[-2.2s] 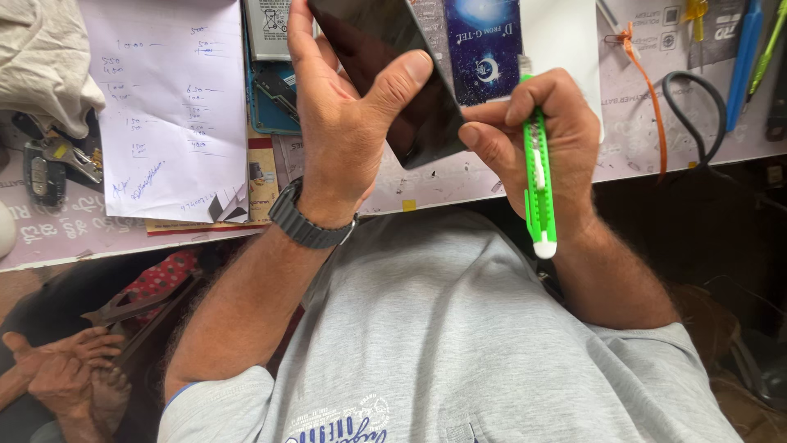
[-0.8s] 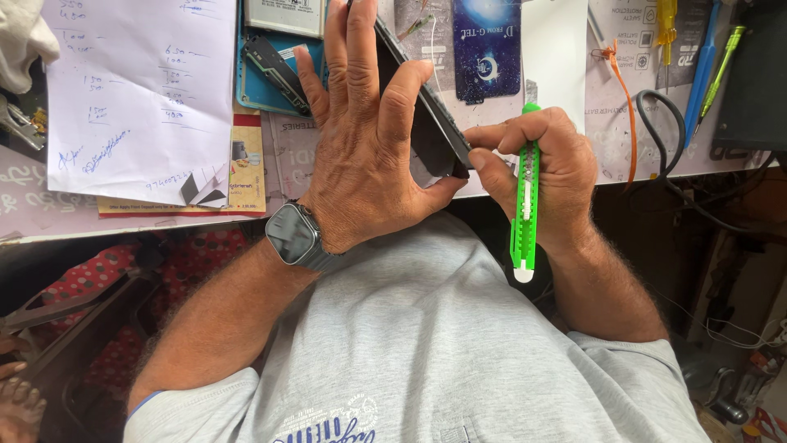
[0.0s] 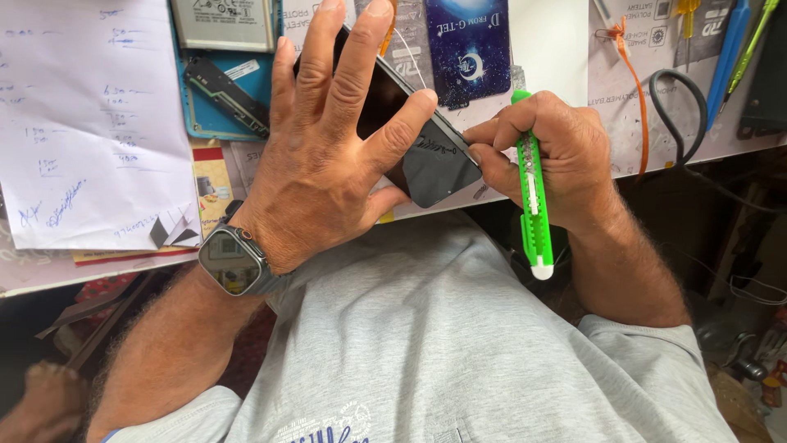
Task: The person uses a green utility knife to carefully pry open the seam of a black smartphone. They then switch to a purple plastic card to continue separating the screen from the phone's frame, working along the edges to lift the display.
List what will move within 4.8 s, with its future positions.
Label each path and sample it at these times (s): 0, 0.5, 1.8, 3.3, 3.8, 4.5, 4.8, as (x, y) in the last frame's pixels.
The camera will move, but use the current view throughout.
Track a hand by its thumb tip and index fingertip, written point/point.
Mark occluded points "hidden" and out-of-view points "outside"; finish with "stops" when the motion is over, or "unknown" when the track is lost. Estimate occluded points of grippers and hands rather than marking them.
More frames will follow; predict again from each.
green utility knife: (532, 182) (558, 210) (556, 198) (538, 228) (545, 223) (550, 220) (546, 231)
black smartphone: (391, 121) (400, 120) (406, 122) (404, 129) (409, 137) (418, 145) (422, 145)
left hand: (414, 200)/(434, 110) (400, 187)/(435, 106) (407, 150)/(433, 111) (386, 150)/(434, 112) (394, 139)/(435, 113) (373, 159)/(444, 111) (380, 161)/(448, 113)
right hand: (471, 143)/(500, 138) (497, 163)/(511, 128) (475, 165)/(505, 144) (522, 223)/(523, 198) (519, 225)/(519, 191) (518, 223)/(533, 177) (519, 226)/(527, 192)

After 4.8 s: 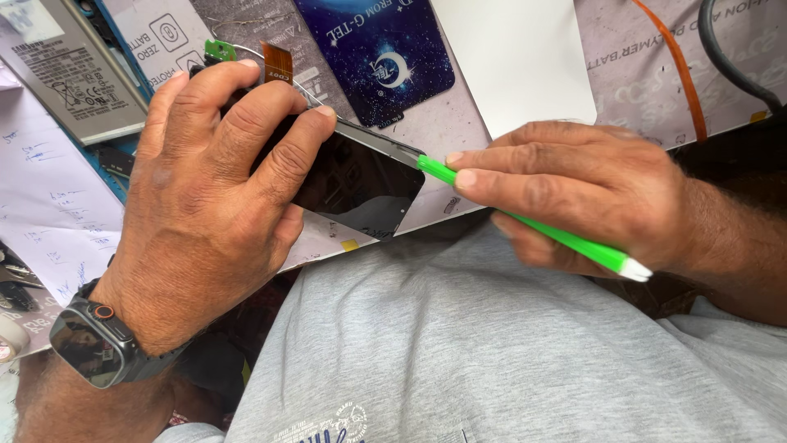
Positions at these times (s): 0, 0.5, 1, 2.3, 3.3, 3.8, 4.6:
green utility knife: (526, 219) (578, 221) (555, 222) (497, 257) (542, 189) (538, 208) (540, 234)
black smartphone: (327, 158) (333, 165) (324, 167) (319, 172) (327, 162) (336, 169) (338, 174)
left hand: (295, 190)/(328, 113) (296, 193)/(333, 121) (303, 200)/(334, 123) (316, 222)/(331, 126) (315, 214)/(336, 118) (331, 206)/(369, 120) (333, 213)/(364, 127)
right hand: (496, 214)/(472, 177) (568, 213)/(537, 177) (542, 213)/(520, 179) (483, 230)/(480, 204) (537, 182)/(502, 162) (525, 216)/(502, 187) (521, 223)/(520, 194)

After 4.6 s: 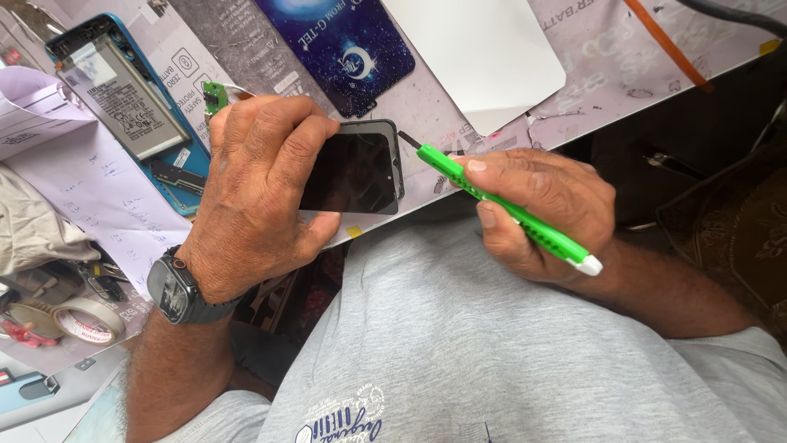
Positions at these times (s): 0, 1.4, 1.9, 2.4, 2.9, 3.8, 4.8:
green utility knife: (502, 204) (467, 191) (506, 141) (496, 178) (483, 182) (498, 150) (498, 150)
left hand: (330, 208)/(331, 128) (345, 217)/(325, 125) (339, 212)/(325, 122) stops
right hand: (484, 196)/(474, 168) (453, 170)/(439, 146) (491, 129)/(466, 122) (480, 163)/(463, 143) (466, 164)/(454, 139) (476, 139)/(457, 127) (479, 145)/(457, 127)

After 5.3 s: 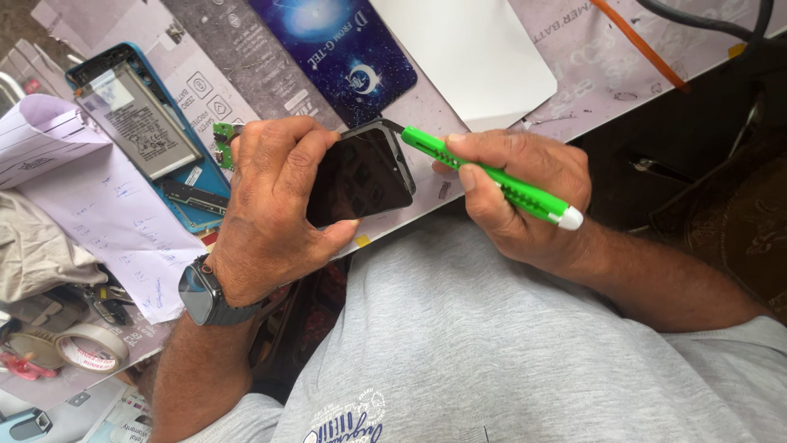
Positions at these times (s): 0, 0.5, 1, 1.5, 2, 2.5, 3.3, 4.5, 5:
green utility knife: (486, 176) (489, 186) (505, 163) (522, 152) (509, 162) (504, 173) (505, 165) (503, 164) (518, 153)
left hand: (351, 219)/(337, 137) (351, 221)/(336, 138) (350, 219)/(335, 134) (351, 220)/(337, 137) (351, 220)/(335, 135) (345, 218)/(337, 139) (339, 217)/(326, 147) (333, 212)/(327, 146) (329, 212)/(327, 149)
right hand: (468, 165)/(453, 143) (468, 172)/(454, 146) (485, 148)/(467, 138) (505, 144)/(483, 135) (486, 146)/(467, 135) (478, 157)/(460, 143) (463, 156)/(464, 145) (461, 158)/(462, 150) (476, 151)/(476, 145)

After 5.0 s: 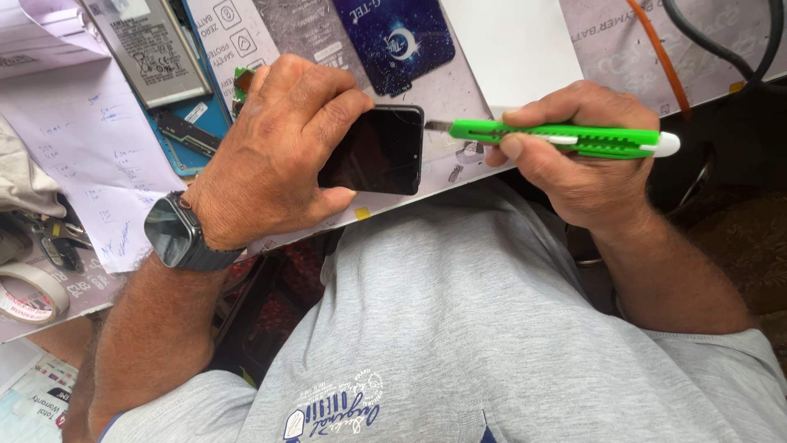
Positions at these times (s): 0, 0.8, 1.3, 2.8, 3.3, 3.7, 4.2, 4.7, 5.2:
green utility knife: (556, 138) (472, 183) (450, 187) (497, 197) (493, 198) (491, 205) (483, 210) (531, 152) (518, 135)
black smartphone: (342, 148) (346, 143) (344, 144) (367, 156) (369, 156) (364, 156) (362, 153) (368, 117) (361, 83)
left hand: (343, 174)/(366, 102) (368, 191)/(363, 96) (367, 191)/(360, 95) (369, 201)/(364, 123) (368, 198)/(362, 120) (371, 191)/(362, 119) (372, 186)/(362, 116) (367, 153)/(362, 78) (361, 118)/(342, 42)
right hand: (514, 131)/(516, 125) (446, 152)/(452, 137) (430, 152)/(435, 137) (457, 154)/(459, 130) (477, 206)/(460, 142) (483, 190)/(463, 146) (478, 197)/(462, 151) (515, 140)/(494, 91) (509, 103)/(477, 80)

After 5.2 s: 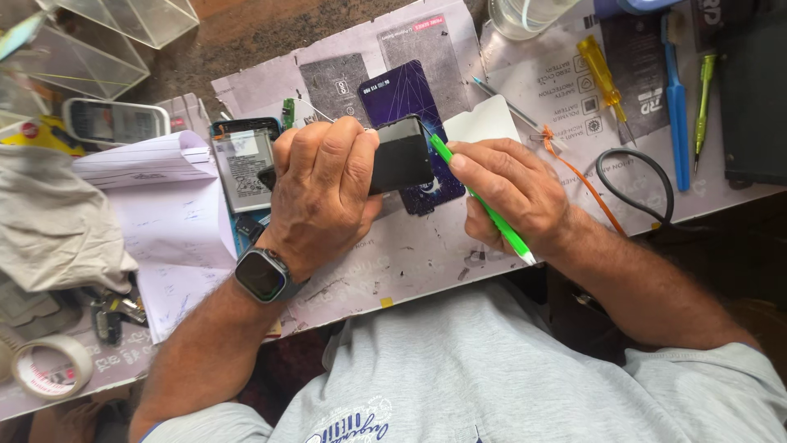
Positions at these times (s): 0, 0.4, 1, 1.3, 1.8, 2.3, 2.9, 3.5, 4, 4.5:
green utility knife: (480, 197) (499, 171) (493, 169) (478, 179) (480, 171) (504, 141) (522, 120) (522, 113) (502, 156) (493, 163)
black smartphone: (378, 161) (377, 154) stops
left hand: (370, 188)/(374, 132) (359, 148)/(372, 123) (360, 141)/(369, 115) (355, 146)/(365, 114) (358, 144)/(366, 113) (354, 146)/(367, 114) (358, 151)/(371, 114) (359, 151)/(372, 114) (369, 167)/(370, 113) (367, 167)/(370, 113)
right hand: (474, 181)/(455, 158) (488, 174)/(468, 141) (481, 162)/(465, 134) (470, 162)/(450, 144) (470, 161)/(449, 137) (498, 140)/(470, 117) (521, 127)/(492, 104) (519, 115)/(487, 99) (493, 150)/(470, 124) (476, 163)/(461, 136)

